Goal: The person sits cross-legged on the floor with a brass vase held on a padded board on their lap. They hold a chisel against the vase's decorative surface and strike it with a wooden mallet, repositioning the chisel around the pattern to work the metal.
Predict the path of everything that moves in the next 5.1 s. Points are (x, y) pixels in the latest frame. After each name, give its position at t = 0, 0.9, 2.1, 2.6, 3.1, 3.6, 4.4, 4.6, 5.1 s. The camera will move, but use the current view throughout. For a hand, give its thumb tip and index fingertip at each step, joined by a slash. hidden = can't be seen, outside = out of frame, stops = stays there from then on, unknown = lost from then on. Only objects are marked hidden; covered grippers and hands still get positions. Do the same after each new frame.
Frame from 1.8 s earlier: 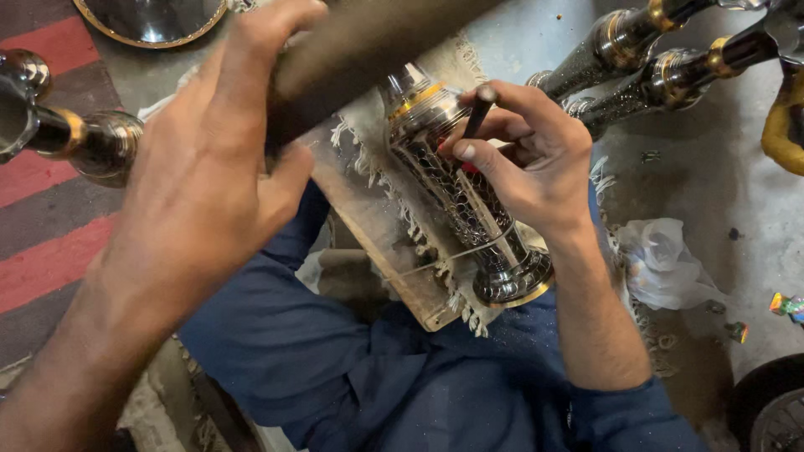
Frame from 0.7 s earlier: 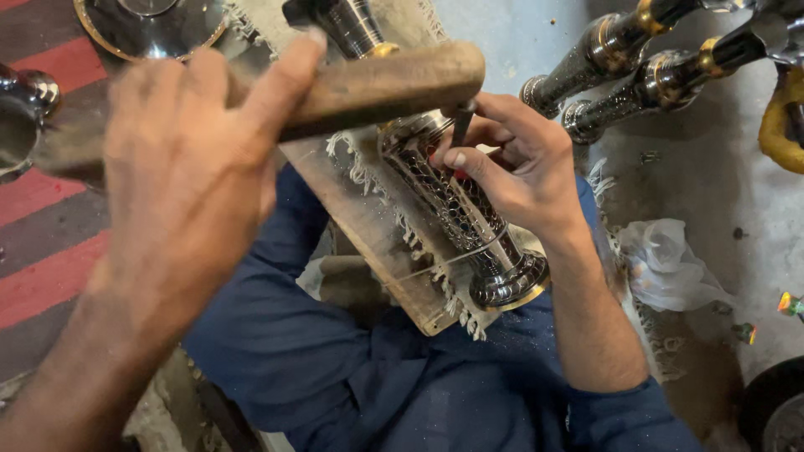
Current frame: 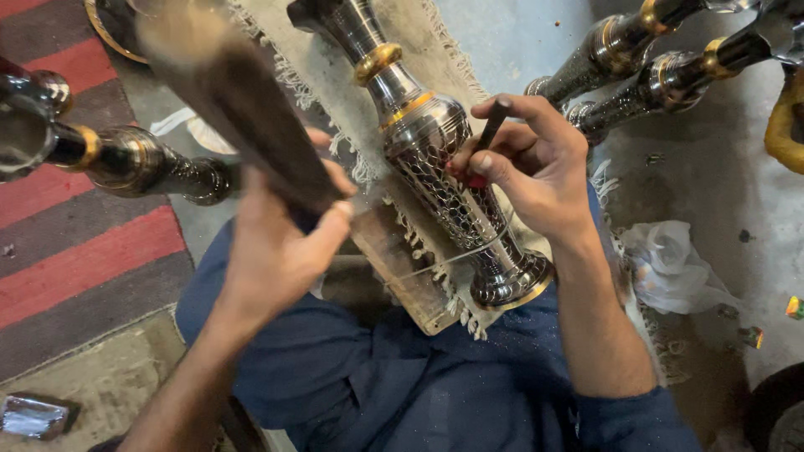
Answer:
wooden mallet stick: (258, 126) (333, 81) (319, 60) (297, 94) (292, 158) (312, 128) (285, 96) (293, 92) (283, 88)
small dark metal chisel: (489, 132) (472, 139) (464, 148) (466, 146) (490, 117) (474, 125) (463, 126) stops
left hand: (354, 193)/(319, 116) (288, 156)/(311, 26) (320, 117)/outside (268, 110)/(330, 42) (351, 217)/(319, 149) (311, 208)/(286, 140) (290, 126)/(337, 20) (298, 137)/(345, 15) (282, 131)/(328, 18)
right hand: (477, 157)/(482, 109) (457, 162)/(474, 115) (456, 170)/(462, 122) (458, 171)/(462, 125) (480, 138)/(490, 84) (465, 143)/(474, 99) (452, 146)/(469, 94) (452, 145)/(468, 96) (449, 151)/(458, 95)

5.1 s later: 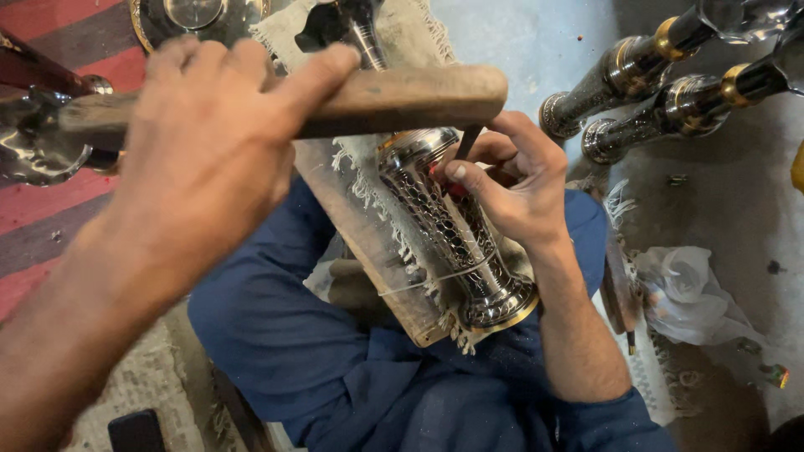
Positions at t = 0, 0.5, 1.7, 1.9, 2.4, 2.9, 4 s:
wooden mallet stick: (289, 108) (311, 81) (258, 124) (311, 132) (340, 103) (333, 106) (315, 113)
small dark metal chisel: (465, 148) (463, 147) (446, 151) (450, 154) (458, 149) (456, 157) (449, 159)
left hand: (289, 146)/(332, 46) (285, 115)/(341, 34) (335, 194)/(299, 115) (334, 209)/(301, 142) (311, 179)/(326, 77) (310, 169)/(306, 66) (289, 158)/(319, 60)
right hand: (453, 167)/(465, 114) (453, 166)/(463, 120) (449, 174)/(440, 125) (447, 174)/(442, 127) (447, 172)/(459, 125) (453, 177)/(460, 134) (449, 179)/(442, 132)

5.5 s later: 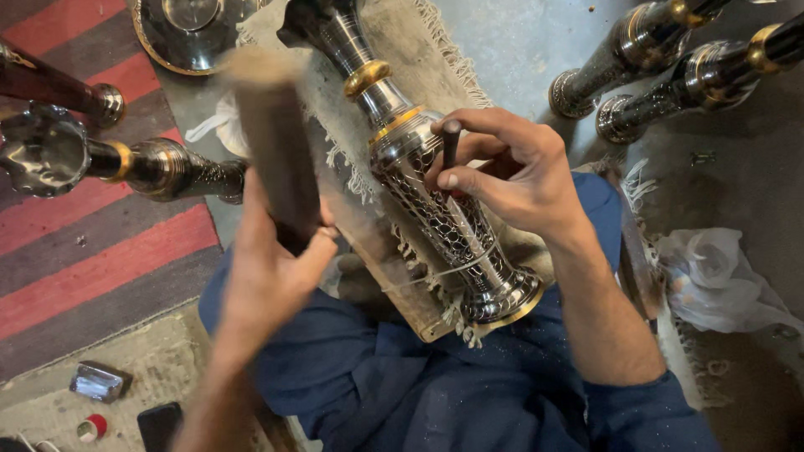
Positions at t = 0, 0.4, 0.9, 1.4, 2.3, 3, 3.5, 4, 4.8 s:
wooden mallet stick: (283, 163) (280, 100) (315, 129) (299, 136) (300, 117) (284, 123) (235, 147) (279, 151) (311, 162)
small dark metal chisel: (450, 154) (447, 151) (446, 155) (443, 158) (443, 163) (440, 148) (452, 151) (431, 166) (433, 174)
left hand: (330, 228)/(301, 169) (288, 176)/(266, 50) (282, 186)/(306, 77) (282, 179)/(310, 80) (280, 167)/(290, 60) (265, 160)/(304, 56) (316, 212)/(278, 149) (305, 222)/(281, 169) (283, 200)/(305, 108)
right hand: (448, 177)/(446, 122) (441, 176)/(444, 124) (439, 180)/(441, 124) (440, 183)/(438, 133) (447, 183)/(437, 135) (440, 174)/(434, 118) (453, 178)/(443, 120) (432, 192)/(421, 141) (434, 194)/(429, 155)

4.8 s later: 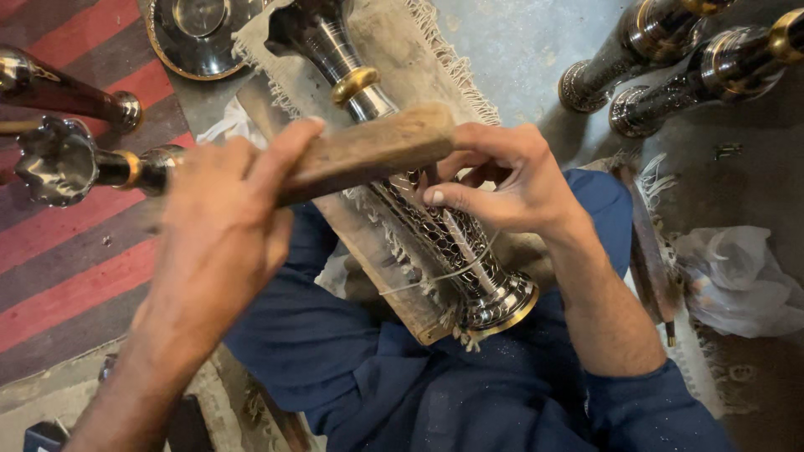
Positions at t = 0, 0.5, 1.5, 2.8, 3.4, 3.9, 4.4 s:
wooden mallet stick: (308, 167) (284, 129) (297, 142) (241, 218) (269, 129) (304, 172) (287, 135)
left hand: (283, 204)/(299, 114) (270, 199)/(294, 115) (277, 204)/(283, 105) (340, 248)/(298, 205) (283, 213)/(246, 124) (272, 213)/(299, 132) (292, 216)/(254, 109)
right hand: (434, 195)/(428, 156) (435, 198)/(422, 152) (437, 185)/(418, 137) (450, 193)/(434, 142) (440, 197)/(426, 153) (440, 200)/(426, 152) (439, 203)/(425, 159)

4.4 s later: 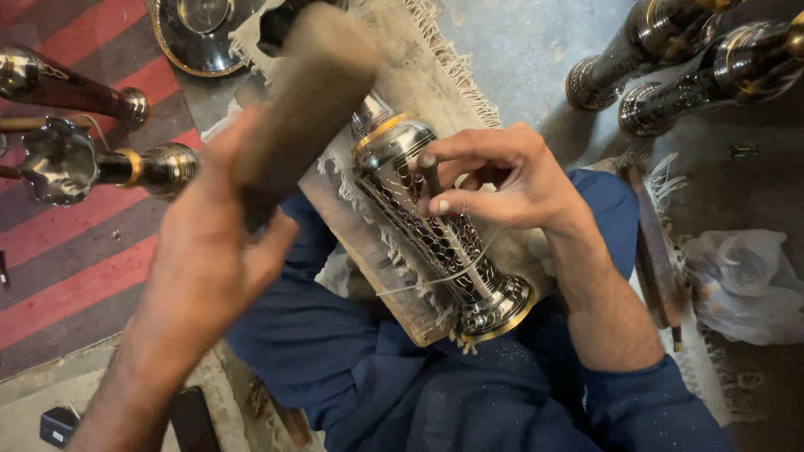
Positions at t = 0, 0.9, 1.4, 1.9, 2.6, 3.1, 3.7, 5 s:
wooden mallet stick: (289, 132) (302, 160) (306, 137) (309, 167) (313, 256) (350, 316) (349, 331) (349, 331)
small dark metal chisel: (433, 182) (436, 181) (438, 168) (433, 175) (485, 167) (491, 89) (559, 127) (489, 151)
left hand: (288, 217)/(247, 112) (272, 197)/(290, 109) (282, 212)/(267, 104) (271, 209)/(293, 125) (338, 308)/(325, 269) (393, 225)/(350, 163) (420, 120)/(418, 80) (436, 286)/(423, 265)
right hand: (438, 204)/(424, 159) (444, 197)/(424, 165) (446, 192)/(424, 147) (449, 187)/(425, 145) (465, 219)/(466, 173) (467, 74)/(477, 61) (550, 134)/(556, 127) (483, 176)/(479, 129)

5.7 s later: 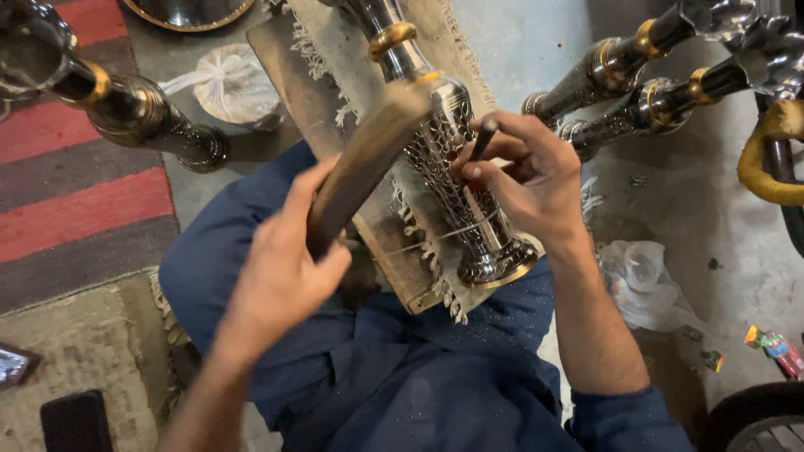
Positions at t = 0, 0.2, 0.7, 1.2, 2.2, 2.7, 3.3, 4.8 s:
wooden mallet stick: (352, 182) (359, 145) (357, 130) (364, 121) (363, 80) (324, 110) (327, 83) (365, 140)
small dark metal chisel: (479, 148) (479, 149) (481, 146) (477, 150) (471, 154) (469, 150) (463, 143) (492, 160)
left hand: (341, 244)/(330, 165) (326, 208)/(338, 111) (315, 168)/(362, 62) (318, 165)/(353, 64) (300, 124)/(361, 56) (286, 123)/(342, 52) (297, 159)/(282, 40) (326, 187)/(349, 102)
right hand: (475, 165)/(478, 121) (471, 166)/(478, 122) (469, 163)/(481, 118) (469, 167)/(479, 123) (470, 172)/(468, 130) (467, 168)/(466, 117) (464, 162)/(455, 120) (479, 176)/(502, 136)

